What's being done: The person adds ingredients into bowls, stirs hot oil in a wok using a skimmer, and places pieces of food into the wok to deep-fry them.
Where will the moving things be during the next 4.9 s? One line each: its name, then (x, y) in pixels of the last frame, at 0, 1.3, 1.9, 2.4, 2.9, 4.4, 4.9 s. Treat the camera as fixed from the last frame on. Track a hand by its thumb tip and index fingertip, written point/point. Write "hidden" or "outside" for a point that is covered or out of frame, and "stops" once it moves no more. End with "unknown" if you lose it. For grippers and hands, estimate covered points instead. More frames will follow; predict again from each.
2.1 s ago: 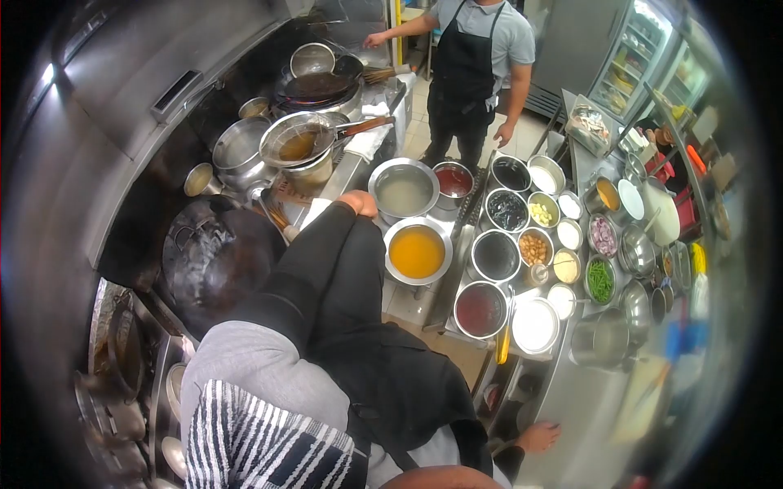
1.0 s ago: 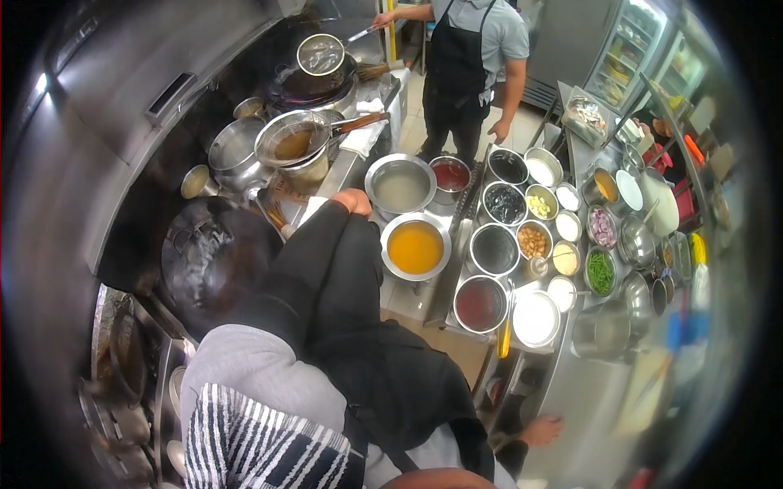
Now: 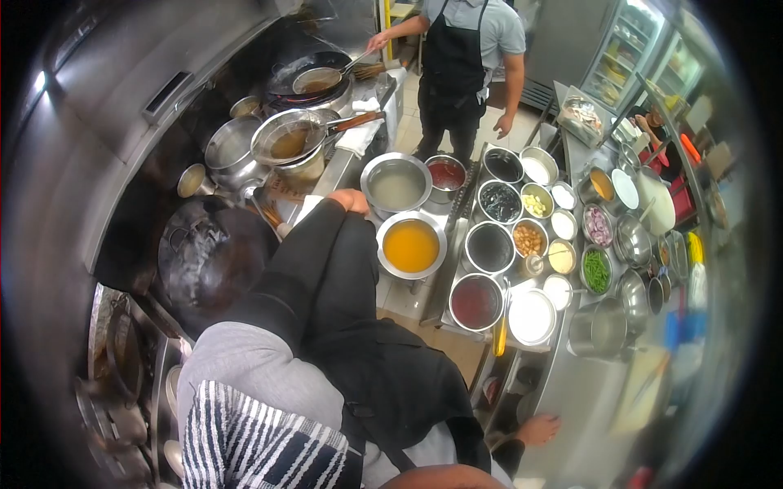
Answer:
metal mesh skimmer: (317, 81) (309, 84) (319, 58) (301, 66) (317, 81) (311, 83) (332, 76)

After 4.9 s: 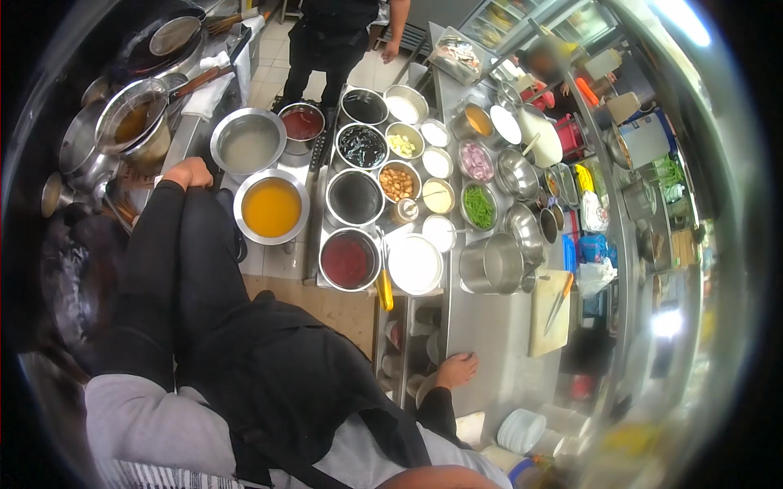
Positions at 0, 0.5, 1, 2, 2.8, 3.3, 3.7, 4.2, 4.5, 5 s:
metal mesh skimmer: (175, 35) (170, 21) (150, 27) (170, 31) (150, 20) (150, 48) (169, 34) (164, 16) (145, 15) (137, 54)

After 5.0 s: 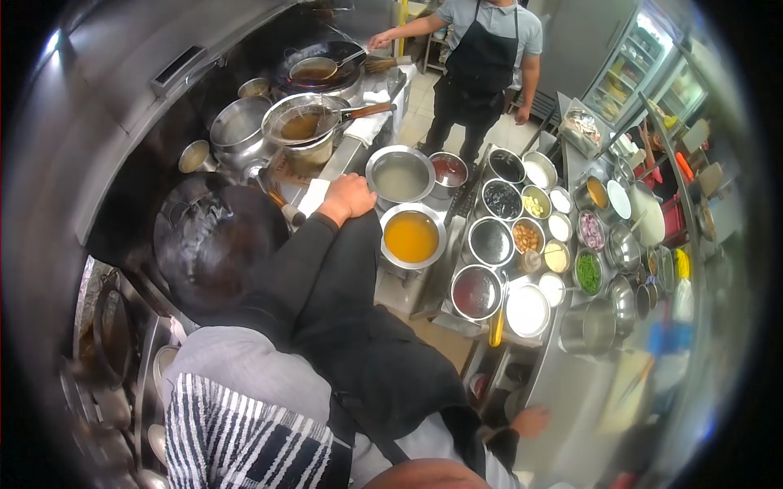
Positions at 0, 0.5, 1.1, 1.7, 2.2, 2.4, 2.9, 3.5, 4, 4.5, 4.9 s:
metal mesh skimmer: (313, 70) (351, 60) (331, 30) (321, 67) (342, 53) (333, 38) (318, 59) (342, 62) (343, 31) (334, 66) (345, 67)
left hand: (373, 192)/(359, 190) (375, 203)/(366, 198) (364, 201)/(361, 196) (368, 196)/(367, 193) (366, 198)/(363, 196) (366, 199)/(364, 197) (380, 194)/(370, 196) (367, 211)/(367, 209) (368, 203)/(363, 194) stops

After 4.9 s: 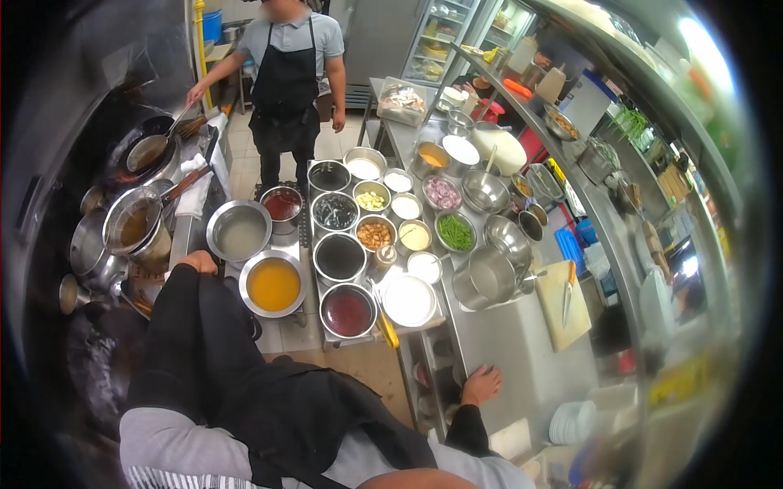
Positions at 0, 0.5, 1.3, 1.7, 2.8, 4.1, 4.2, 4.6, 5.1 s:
metal mesh skimmer: (147, 153) (148, 133) (132, 147) (140, 155) (126, 154) (137, 152) (138, 150) (131, 104) (110, 130)

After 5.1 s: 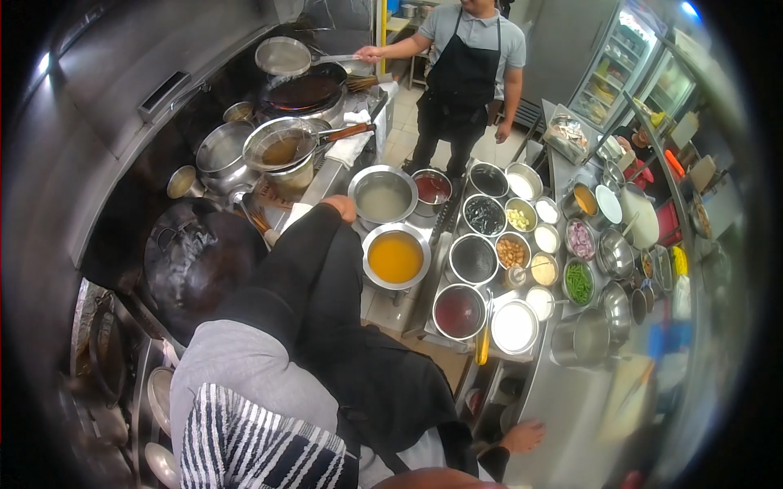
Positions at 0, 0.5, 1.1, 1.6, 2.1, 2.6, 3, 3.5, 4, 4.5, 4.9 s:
metal mesh skimmer: (283, 56) (279, 144) stops
clear plastic tub of food pieces: (568, 133) (568, 133) (568, 133) (568, 133) (568, 133) (568, 133) (568, 133) (568, 133) (568, 133) (568, 133) (589, 143)
small white cloth: (357, 117) (357, 117) (362, 118) (366, 118) (397, 102) (492, 163) stops

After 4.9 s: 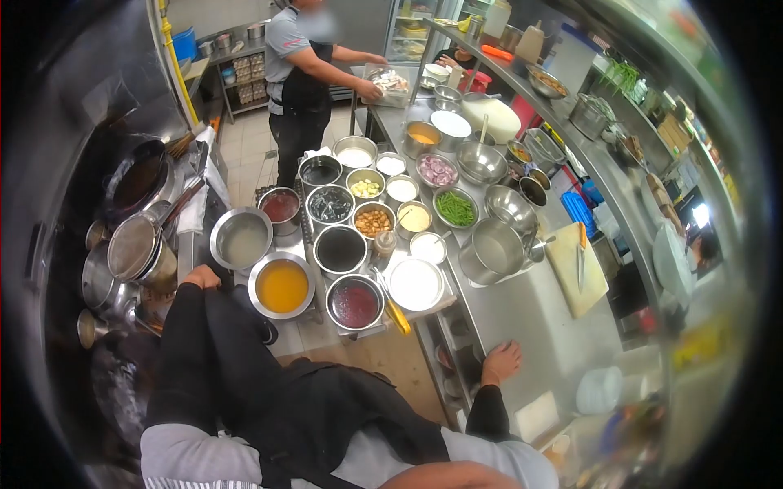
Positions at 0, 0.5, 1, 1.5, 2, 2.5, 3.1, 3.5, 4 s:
clear plastic tub of food pieces: (388, 84) (383, 85) (384, 85) (380, 86) (374, 83) (364, 85) (235, 137) (193, 155) (184, 170)
left hand: (218, 286)/(211, 281) (215, 292)/(217, 284) (217, 288)/(214, 281) (215, 289)/(214, 283) (218, 289)/(214, 284) (218, 287)/(212, 282) (211, 280)/(208, 280) (220, 295)/(216, 301) (241, 334)/(230, 328)

